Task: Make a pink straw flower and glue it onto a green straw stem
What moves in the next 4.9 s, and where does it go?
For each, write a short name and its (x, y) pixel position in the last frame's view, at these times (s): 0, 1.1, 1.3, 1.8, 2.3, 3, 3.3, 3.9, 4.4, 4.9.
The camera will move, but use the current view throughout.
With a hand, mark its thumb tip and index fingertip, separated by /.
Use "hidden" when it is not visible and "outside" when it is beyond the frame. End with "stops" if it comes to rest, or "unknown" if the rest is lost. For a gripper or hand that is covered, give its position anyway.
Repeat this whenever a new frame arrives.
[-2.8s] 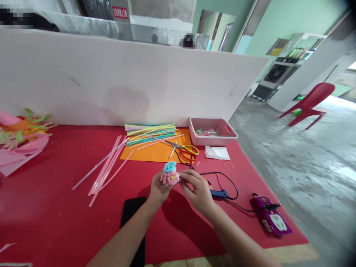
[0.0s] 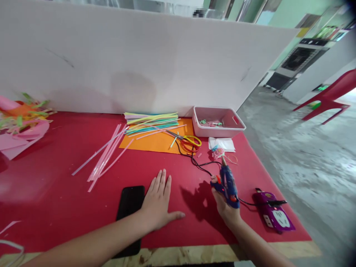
blue hot glue gun: (228, 185) (287, 161) (277, 153) (226, 141) (211, 139) (193, 176) stops
crumpled white tissue: hidden hidden hidden hidden hidden hidden hidden hidden (203, 102) (173, 145)
left hand: (183, 213)/(169, 178) (210, 222)/(197, 185) (219, 237)/(205, 195) (207, 193)/(201, 202) (155, 150)/(155, 162) (156, 148)/(155, 149) (151, 144)/(153, 148) (158, 144)/(159, 148) (159, 144)/(159, 147) (172, 144)/(170, 140)
right hand: (215, 187)/(216, 181) (254, 169)/(256, 165) (247, 164)/(250, 160) (216, 162)/(218, 154) (203, 160)/(204, 153) (207, 180)/(193, 167) (222, 126)/(211, 119) unknown

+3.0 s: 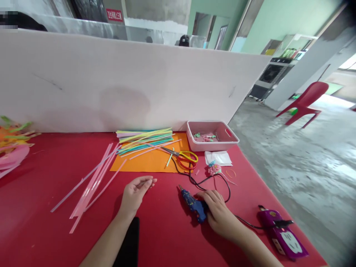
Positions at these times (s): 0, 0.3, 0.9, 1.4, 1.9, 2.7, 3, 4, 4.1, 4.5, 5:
blue hot glue gun: (195, 205) (194, 203) (194, 203) (194, 203) (194, 203) (202, 209) (195, 221) (198, 227) (199, 233) (198, 237) (207, 226)
crumpled white tissue: hidden hidden hidden (198, 123) (171, 180) (164, 188) (168, 195) (164, 204) (165, 205) (165, 206) (160, 195)
left hand: (152, 180)/(151, 178) (146, 176)/(149, 178) (153, 174)/(155, 177) (155, 174)/(155, 176) (169, 180)/(167, 171) (163, 190)/(160, 185) (167, 198)/(164, 188) (168, 206)/(166, 198) (169, 209)/(167, 200) (170, 208)/(167, 203) (163, 196)/(159, 186)
right hand: (211, 213)/(194, 197) (220, 154)/(208, 145) unknown

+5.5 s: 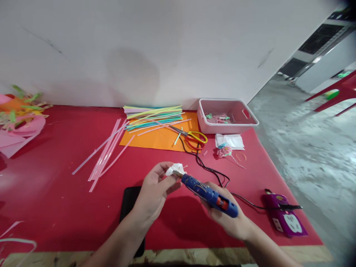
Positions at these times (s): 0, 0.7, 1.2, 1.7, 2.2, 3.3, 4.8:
blue hot glue gun: (209, 195) (210, 198) (209, 210) (216, 220) (219, 224) (220, 225) (255, 212)
crumpled white tissue: (175, 170) (178, 172) (175, 179) (178, 190) (165, 180) (185, 193) (173, 183)
left hand: (179, 172)/(172, 168) (180, 178)/(177, 164) (181, 185)/(176, 167) (177, 191)/(182, 188) (171, 180)/(167, 178) (192, 205)/(184, 186) (179, 186)/(172, 177)
right hand: (207, 212)/(207, 205) (209, 211)/(204, 203) (210, 224)/(202, 213) (218, 239)/(207, 218) (224, 232)/(211, 207) (227, 215)/(215, 207) (236, 223)/(224, 208)

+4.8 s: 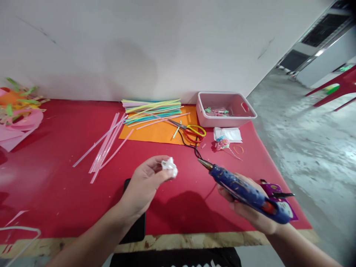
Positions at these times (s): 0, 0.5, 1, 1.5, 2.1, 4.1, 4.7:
blue hot glue gun: (248, 194) (213, 179) (217, 184) stops
crumpled white tissue: (170, 167) (150, 163) (172, 200) (206, 256) (214, 125) hidden hidden
black smartphone: (132, 215) (132, 215) (132, 215) (132, 215) (132, 215) hidden (119, 189)
left hand: (175, 169)/(169, 162) (152, 163)/(152, 161) (176, 197)/(177, 201) (203, 250)/(207, 256) (161, 202)/(159, 190) unknown
right hand: (228, 201)/(218, 188) (231, 180)/(217, 170) (240, 187)/(228, 177) (260, 219)/(244, 211) (219, 134)/(208, 129) (188, 186)/(182, 187) (189, 189)/(184, 189)

